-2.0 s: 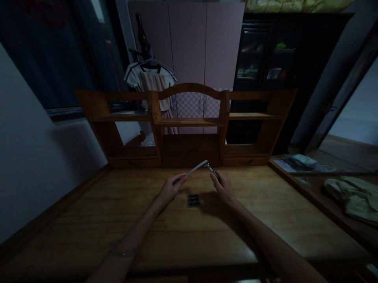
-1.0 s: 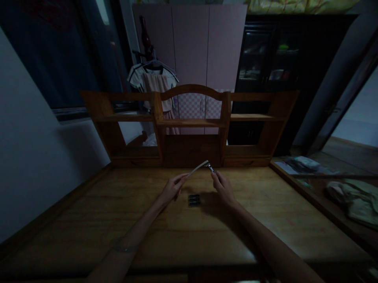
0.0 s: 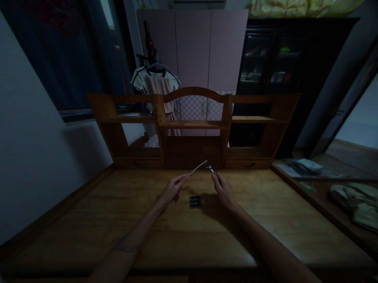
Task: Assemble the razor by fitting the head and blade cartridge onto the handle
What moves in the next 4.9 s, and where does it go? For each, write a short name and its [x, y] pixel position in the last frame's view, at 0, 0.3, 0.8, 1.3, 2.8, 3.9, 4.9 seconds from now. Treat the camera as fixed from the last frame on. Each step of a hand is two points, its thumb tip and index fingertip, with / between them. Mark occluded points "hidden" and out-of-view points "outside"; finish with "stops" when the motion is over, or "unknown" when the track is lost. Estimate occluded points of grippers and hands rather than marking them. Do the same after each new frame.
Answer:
left hand: [186, 179]/[189, 176] [187, 179]/[190, 177] [187, 180]/[190, 177] [187, 180]/[190, 177] [188, 179]/[193, 183] [188, 180]/[192, 184] [185, 177]/[189, 179]

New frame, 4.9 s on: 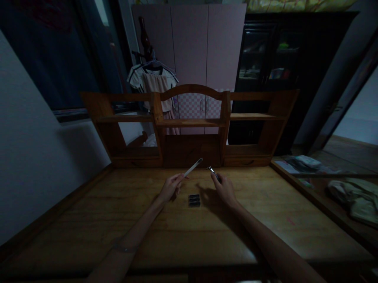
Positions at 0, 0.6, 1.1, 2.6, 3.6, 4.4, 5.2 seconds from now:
left hand: [183, 175]/[188, 178] [181, 174]/[184, 179] [182, 175]/[185, 179] [189, 181]/[191, 174] stops

